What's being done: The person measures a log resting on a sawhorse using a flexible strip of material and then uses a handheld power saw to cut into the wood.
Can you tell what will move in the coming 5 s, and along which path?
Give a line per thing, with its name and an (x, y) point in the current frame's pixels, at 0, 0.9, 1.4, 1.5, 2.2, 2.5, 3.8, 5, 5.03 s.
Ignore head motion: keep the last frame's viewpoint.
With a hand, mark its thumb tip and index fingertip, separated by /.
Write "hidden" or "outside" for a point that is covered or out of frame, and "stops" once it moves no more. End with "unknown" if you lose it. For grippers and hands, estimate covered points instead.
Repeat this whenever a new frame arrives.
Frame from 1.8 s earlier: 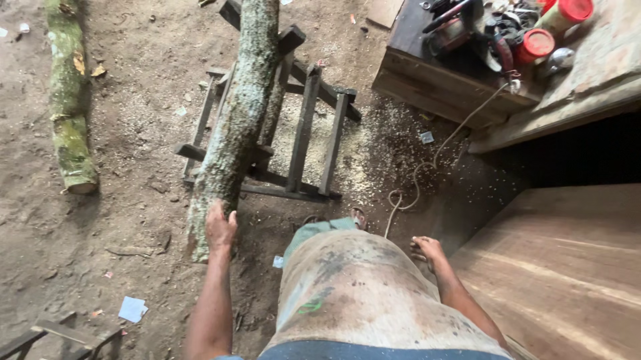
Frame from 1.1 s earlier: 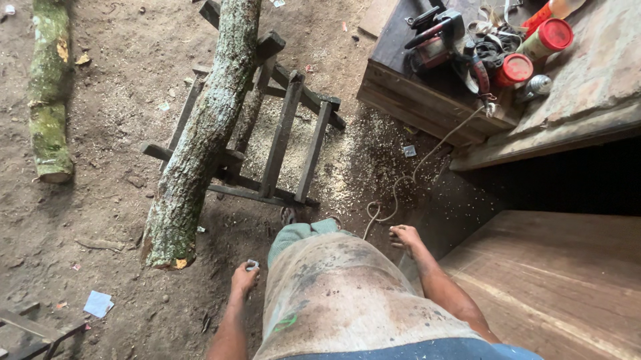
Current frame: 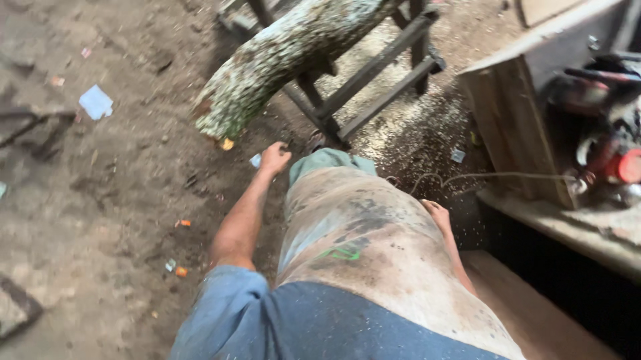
thick log with white lichen bark: (306, 38) (306, 38) (306, 38) (306, 38) (328, 21) (335, 24) (344, 29) outside outside
left hand: (297, 147)/(292, 137) (254, 152)/(246, 142) (191, 75)/(203, 72) (190, 61)/(196, 61) (249, 51)/(265, 78) (252, 49)/(270, 78) (241, 43)/(256, 71) (248, 59)/(247, 46) (259, 60)/(258, 42)
right hand: (421, 195)/(420, 194) (414, 167)/(408, 168) (327, 115)/(321, 120) (311, 108)/(308, 115) (259, 61)/(280, 72) (261, 60)/(290, 81) (245, 68)/(296, 97) (353, 142)/(353, 155) (361, 150)/(362, 160)

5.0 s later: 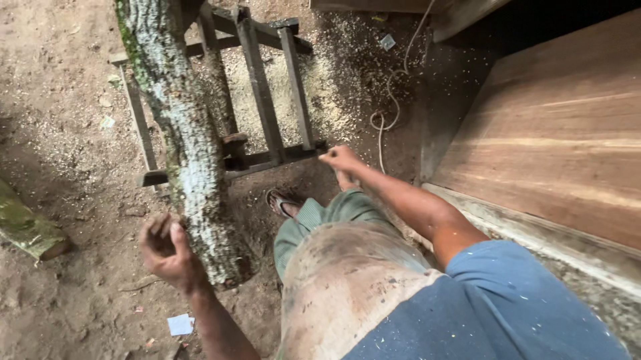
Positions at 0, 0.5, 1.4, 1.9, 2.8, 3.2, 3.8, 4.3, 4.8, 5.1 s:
left hand: (176, 225)/(161, 219) outside (300, 144)/(286, 129) (291, 163)/(288, 166) (299, 150)/(295, 155) (292, 109)/(287, 112) (329, 175)/(327, 182) (299, 95)/(295, 104) (316, 75)/(309, 85) (323, 12)/(313, 16)
right hand: (311, 157)/(322, 160) (408, 142)/(410, 144) (400, 134)/(400, 137) (403, 65)/(407, 70) outside outside outside outside outside outside

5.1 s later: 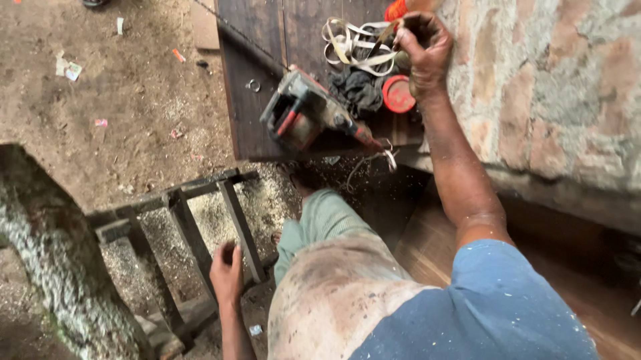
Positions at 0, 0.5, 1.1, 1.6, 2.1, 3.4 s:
long beige measuring strip: (361, 45) (353, 125) (328, 188) (323, 212) (272, 288) (263, 303)
left hand: (237, 247)/(230, 241) (302, 224)/(298, 206) (269, 274)/(259, 257) (255, 327)/(257, 323) outside (219, 348)/(213, 331)
right hand: (401, 31)/(406, 21) (349, 174)/(347, 152) (273, 298)/(259, 286) (267, 317)/(252, 316) (291, 267)/(275, 256) (224, 326)/(218, 326)

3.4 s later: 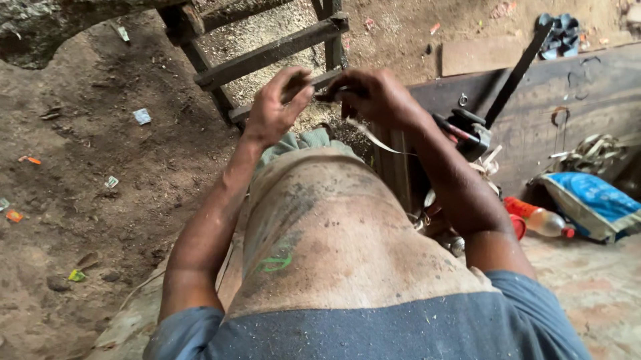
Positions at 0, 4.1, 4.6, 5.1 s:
long beige measuring strip: (369, 135) (323, 9) outside outside
left hand: (308, 92)/(308, 83) outside outside outside

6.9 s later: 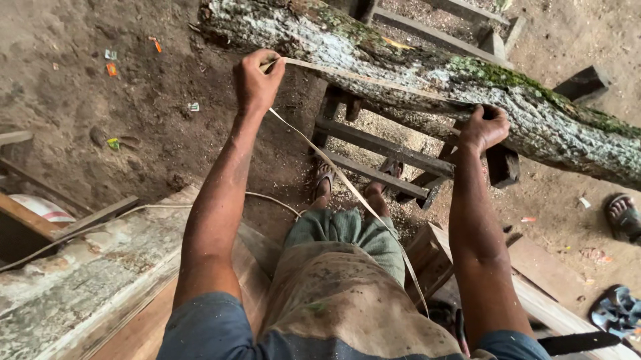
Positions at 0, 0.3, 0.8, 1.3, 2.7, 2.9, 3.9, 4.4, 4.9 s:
long beige measuring strip: (320, 153) (318, 154) (300, 147) (283, 130) (274, 117) (283, 118) (274, 175) (294, 192) (296, 160)
left hand: (281, 56)/(278, 54) (278, 54)/(276, 55) (259, 44)/(255, 40) (216, 21)/(212, 15) (195, 8)/(198, 5) (196, 7)/(197, 7) (188, 141)/(186, 137) (212, 165)/(212, 162) (238, 178)/(238, 177)

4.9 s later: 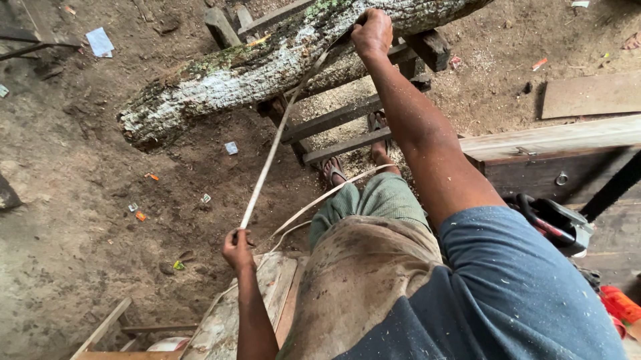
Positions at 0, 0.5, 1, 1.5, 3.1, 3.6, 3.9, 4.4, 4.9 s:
long beige measuring strip: (262, 180) (301, 184) (253, 168) (295, 184) (404, 98) (391, 95) (385, 92) (389, 94) (389, 97)
left hand: (241, 226)/(241, 225) (275, 225)/(275, 224) (223, 224)/(223, 222) (205, 204)/(205, 204) (373, 47)/(370, 44) (372, 33)/(371, 33) (364, 26)/(363, 27) (362, 16)/(361, 20) (362, 15)/(359, 20)
right hand: (355, 21)/(354, 18) (354, 21)/(354, 19) (357, 22)/(354, 19) (465, 1)/outside unknown

